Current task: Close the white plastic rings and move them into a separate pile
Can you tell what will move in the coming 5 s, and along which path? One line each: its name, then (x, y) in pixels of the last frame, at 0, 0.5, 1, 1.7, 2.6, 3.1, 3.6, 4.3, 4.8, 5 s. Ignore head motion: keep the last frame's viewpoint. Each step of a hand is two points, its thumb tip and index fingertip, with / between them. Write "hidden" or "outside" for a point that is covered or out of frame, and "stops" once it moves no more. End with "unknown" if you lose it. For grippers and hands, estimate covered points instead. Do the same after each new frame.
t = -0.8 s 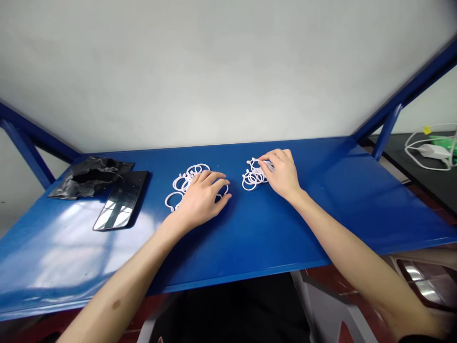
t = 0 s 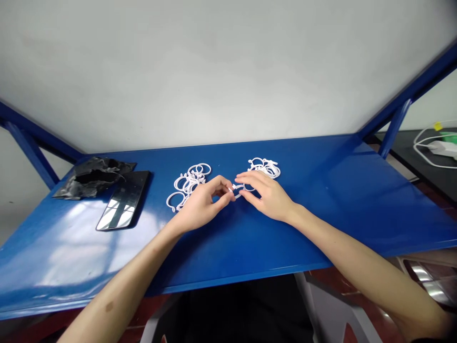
white plastic ring: (235, 191) (236, 197) (236, 200) hidden hidden hidden hidden hidden hidden hidden
white plastic ring: hidden hidden hidden hidden (228, 189) (235, 193) (235, 202) (260, 166) hidden hidden
white plastic ring: hidden hidden hidden hidden hidden hidden hidden hidden (196, 175) (205, 181)
left hand: (233, 193)/(234, 190) (231, 191)/(236, 191) (230, 194)/(238, 195) (202, 184)/(196, 193) (234, 202)/(228, 200) (230, 193)/(230, 188) (230, 198)/(231, 207) (204, 177)/(202, 177) (197, 165)/(199, 163) (205, 171)/(210, 170)
right hand: (242, 191)/(235, 183) (240, 196)/(235, 197) (242, 201)/(236, 204) (256, 166)/(256, 168) (236, 195)/(235, 191) (242, 194)/(240, 196) (239, 202)/(235, 204) (256, 163)/(255, 165) (249, 175)/(246, 175) (239, 190)/(235, 185)

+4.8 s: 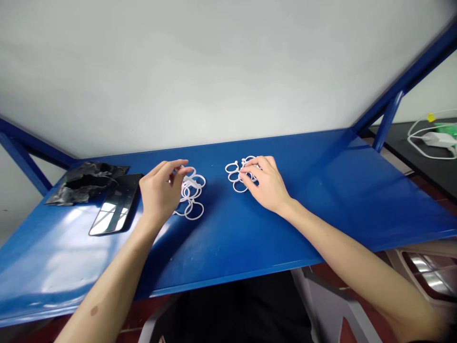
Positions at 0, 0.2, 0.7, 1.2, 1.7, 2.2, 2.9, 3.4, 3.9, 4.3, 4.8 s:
white plastic ring: (187, 175) (197, 181) (225, 192) (228, 189) (227, 190) (226, 203) (256, 166) hidden hidden hidden hidden
left hand: (188, 166)/(190, 164) (196, 171)/(202, 170) (223, 189)/(227, 185) (204, 177)/(206, 175) (223, 189)/(223, 188) (221, 193)/(228, 192) (204, 190)/(199, 176) (204, 188)/(203, 188) (202, 187)/(203, 189) (219, 193)/(222, 190) (220, 188)/(218, 182)
right hand: (241, 174)/(238, 174) (231, 189)/(228, 185) (219, 213)/(223, 199) (237, 189)/(229, 175) (235, 191)/(224, 180) (234, 203)/(226, 203) (253, 164)/(248, 159) (239, 181)/(233, 175) (236, 186)/(231, 182) (232, 189)/(228, 185) (234, 189)/(230, 186)

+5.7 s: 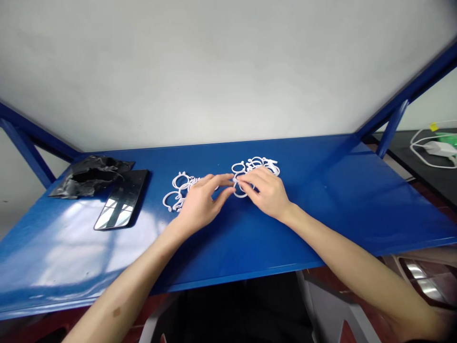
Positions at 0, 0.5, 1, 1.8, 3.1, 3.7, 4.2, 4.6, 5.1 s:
black smartphone: (122, 199) (124, 197) (129, 191) stops
left hand: (229, 187)/(232, 178) (147, 185)/(125, 173) (150, 187)/(129, 172) (142, 196)/(123, 194) (141, 195)/(120, 196) (148, 201)/(133, 200) (141, 201)/(128, 207) (139, 197)/(119, 198) (140, 198)/(120, 200)
right hand: (242, 181)/(237, 182) (254, 170)/(251, 155) (254, 172)/(253, 157) (249, 178)/(246, 164) stops

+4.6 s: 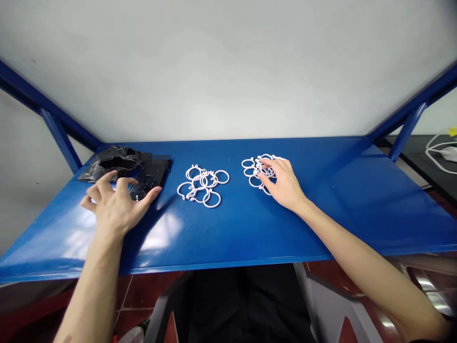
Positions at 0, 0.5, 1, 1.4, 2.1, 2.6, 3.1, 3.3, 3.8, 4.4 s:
white plastic ring: hidden hidden hidden hidden (245, 185) (237, 172) stops
left hand: (156, 185)/(138, 185) (157, 186)/(139, 187) (164, 186)/(149, 182) (219, 205)/(216, 205) (239, 192)/(244, 195) (237, 188)/(230, 193) (202, 170)/(181, 164) (198, 170)/(178, 164) (199, 169)/(185, 169) (206, 161)/(191, 154)
right hand: (259, 173)/(257, 162) (259, 173)/(257, 162) (259, 174)/(256, 162) (254, 180)/(249, 171) (252, 184)/(250, 190) (257, 181)/(258, 188) (256, 182)/(255, 188) stops

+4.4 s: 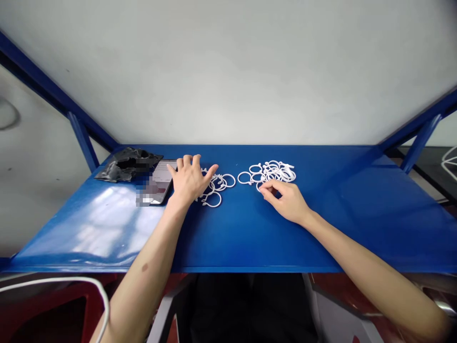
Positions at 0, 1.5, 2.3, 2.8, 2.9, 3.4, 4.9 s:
white plastic ring: (245, 177) (245, 177) (245, 177) (245, 177) (245, 177) (245, 177) (254, 200)
left hand: (214, 165)/(200, 157) (215, 169)/(201, 166) (215, 169)/(201, 168) (209, 176)/(216, 171) (220, 181)/(223, 176) (231, 185)/(231, 187) (252, 197)/(254, 199)
right hand: (262, 189)/(261, 194) (263, 188)/(263, 193) (263, 189)/(262, 193) (263, 187)/(262, 191) (263, 187)/(262, 190) (275, 181)/(264, 179) (257, 196)/(254, 197)

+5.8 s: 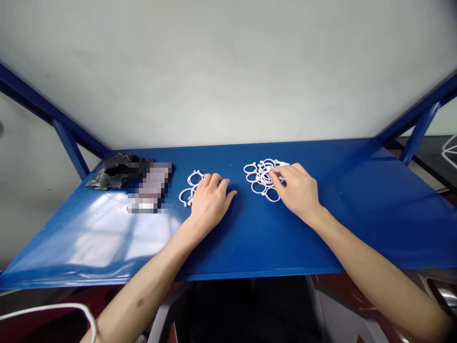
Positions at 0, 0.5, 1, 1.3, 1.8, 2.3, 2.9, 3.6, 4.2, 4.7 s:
white plastic ring: hidden hidden (245, 191) (248, 192) (249, 196) (250, 202) (249, 206) (278, 172) hidden hidden
left hand: (235, 190)/(230, 185) (222, 186)/(227, 187) (237, 199)/(248, 205) (247, 203)/(254, 206) (244, 194)/(245, 194) (245, 200)/(248, 202) (241, 203)/(246, 209) (217, 180)/(214, 186) (250, 208)/(251, 210) (243, 194)/(243, 191)
right hand: (271, 173)/(269, 174) (273, 171)/(272, 168) (255, 189)/(252, 183) (255, 190)/(254, 181) (252, 194)/(249, 191) (250, 201)/(251, 206) (251, 202)/(250, 210) (271, 170)/(269, 168) (248, 196)/(249, 200) (249, 197)/(248, 197)

